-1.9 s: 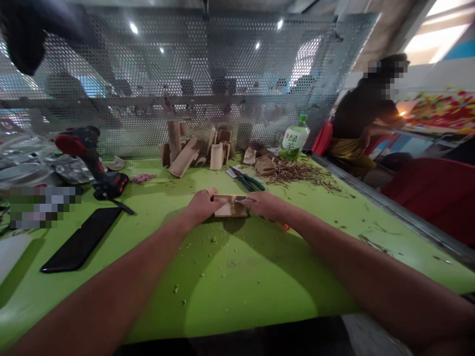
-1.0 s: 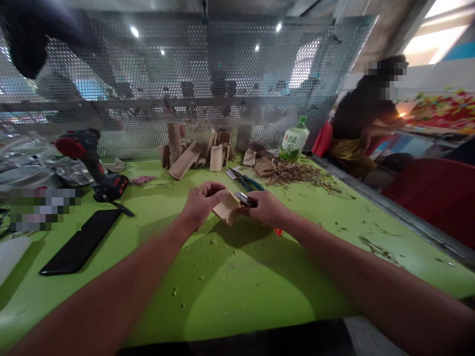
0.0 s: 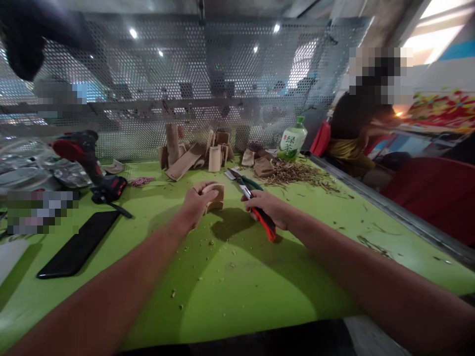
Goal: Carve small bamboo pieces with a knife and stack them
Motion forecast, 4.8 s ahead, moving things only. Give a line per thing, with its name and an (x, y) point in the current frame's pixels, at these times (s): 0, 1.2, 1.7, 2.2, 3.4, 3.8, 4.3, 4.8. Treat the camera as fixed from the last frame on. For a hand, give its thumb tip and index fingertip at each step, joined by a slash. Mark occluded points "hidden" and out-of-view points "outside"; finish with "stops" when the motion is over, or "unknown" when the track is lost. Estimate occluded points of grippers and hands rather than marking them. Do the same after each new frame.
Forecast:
curved bamboo piece: (215, 196) (211, 194) (212, 196) (213, 199) (212, 199) (213, 199) (214, 199) (223, 205)
red and black utility knife: (258, 212) (237, 212) (235, 213) (234, 211) (234, 210) (234, 207) (239, 200) (245, 202)
left hand: (218, 191)/(216, 184) (207, 180)/(211, 176) (207, 177)/(213, 176) (204, 176)/(209, 179) (197, 175)/(208, 179) (202, 175)/(206, 180) (214, 188)/(209, 182) (218, 203)/(219, 197)
right hand: (243, 207)/(243, 203) (231, 213)/(224, 206) (230, 214)/(223, 207) (229, 213)/(225, 208) (227, 211)/(229, 213) (229, 207)/(230, 205) (235, 201)/(239, 206) (240, 199)/(248, 206)

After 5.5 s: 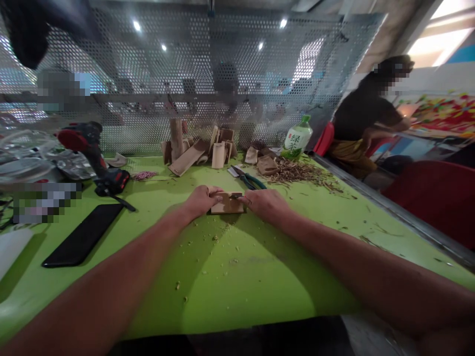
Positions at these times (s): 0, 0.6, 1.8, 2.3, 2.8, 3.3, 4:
right hand: (241, 198)/(249, 204) (238, 199)/(248, 207) (241, 197)/(251, 205) (238, 197)/(249, 202) (237, 204)/(247, 209) (236, 207)/(248, 217) (241, 196)/(250, 205)

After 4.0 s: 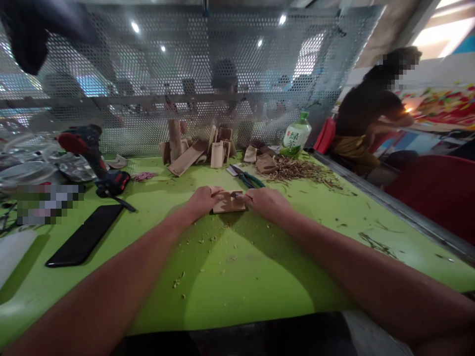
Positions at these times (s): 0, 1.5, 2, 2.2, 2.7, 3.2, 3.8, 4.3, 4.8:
red and black utility knife: (246, 197) (243, 204) (243, 199) (242, 200) (245, 201) (251, 200) (259, 199) (260, 200) (252, 204)
left hand: (222, 197)/(224, 193) (221, 198)/(222, 193) (221, 198)/(222, 194) (221, 198)/(224, 195) (222, 199)/(224, 195) (224, 198)/(226, 196) (226, 197)/(230, 186) (225, 193)/(227, 178) (218, 183)/(218, 172)
right hand: (239, 195)/(249, 204) (237, 205)/(247, 209) (237, 199)/(247, 204) (237, 202)/(248, 206) (239, 205)/(247, 207) unknown

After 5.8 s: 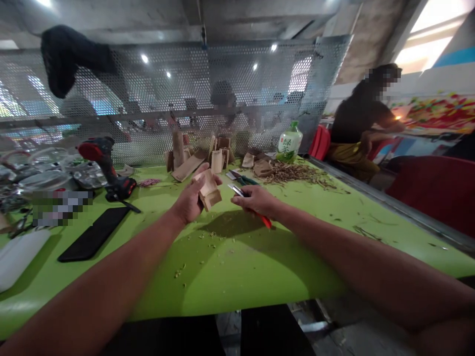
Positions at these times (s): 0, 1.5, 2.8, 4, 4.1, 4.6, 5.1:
curved bamboo piece: (209, 189) (208, 191) (232, 208) stops
left hand: (207, 176)/(210, 166) (203, 174)/(213, 171) (226, 201)/(226, 204) (225, 205)/(225, 209) stops
right hand: (230, 201)/(238, 204) (251, 209)/(247, 209) (241, 199)/(249, 202) (240, 198)/(249, 201) (239, 198)/(249, 201) (237, 203)/(248, 208) (237, 200)/(249, 201)

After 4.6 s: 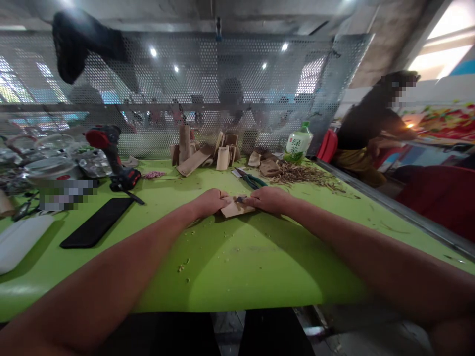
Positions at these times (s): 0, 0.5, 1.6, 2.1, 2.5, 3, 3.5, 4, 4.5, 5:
red and black utility knife: (250, 201) (254, 197) (257, 195) (257, 197) (254, 204) (257, 198) (256, 204) (259, 201) (258, 208) (259, 202)
right hand: (242, 200)/(253, 206) (243, 197)/(254, 200) (247, 197)/(259, 200) (247, 199)/(258, 202) (246, 203)/(257, 210) (247, 200)/(256, 204) (246, 204)/(257, 210) (249, 204)/(258, 207) (247, 211)/(257, 214) (249, 204)/(257, 208)

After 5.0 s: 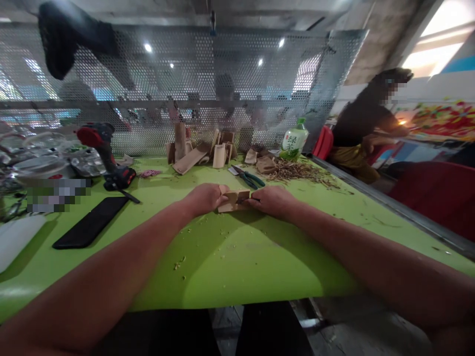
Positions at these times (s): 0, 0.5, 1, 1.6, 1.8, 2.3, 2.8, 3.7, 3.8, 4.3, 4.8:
curved bamboo piece: (234, 201) (233, 202) (234, 202) (233, 200) (233, 201) (232, 199) (234, 205) (234, 185) (233, 185) (224, 160) (192, 130)
red and black utility knife: (255, 200) (254, 202) (253, 205) (254, 199) (254, 201) (255, 202) (260, 190) (258, 190) (257, 189) (257, 185) (208, 263)
left hand: (224, 198)/(226, 196) (225, 198)/(226, 196) (224, 198)/(226, 195) (224, 198)/(227, 195) (224, 198)/(227, 195) (224, 197)/(226, 194) (228, 197)/(231, 194) (232, 197)/(234, 189) (221, 192)/(225, 188) (220, 168)/(222, 167) (191, 139)/(194, 135)
right hand: (245, 202)/(253, 206) (245, 203)/(253, 205) (242, 210)/(253, 211) (242, 202)/(253, 206) (242, 203)/(254, 208) (243, 208)/(254, 210) (246, 198)/(250, 192) (240, 193)/(247, 191) (242, 188)/(249, 191) (244, 185)/(252, 186) (215, 287)/(215, 274)

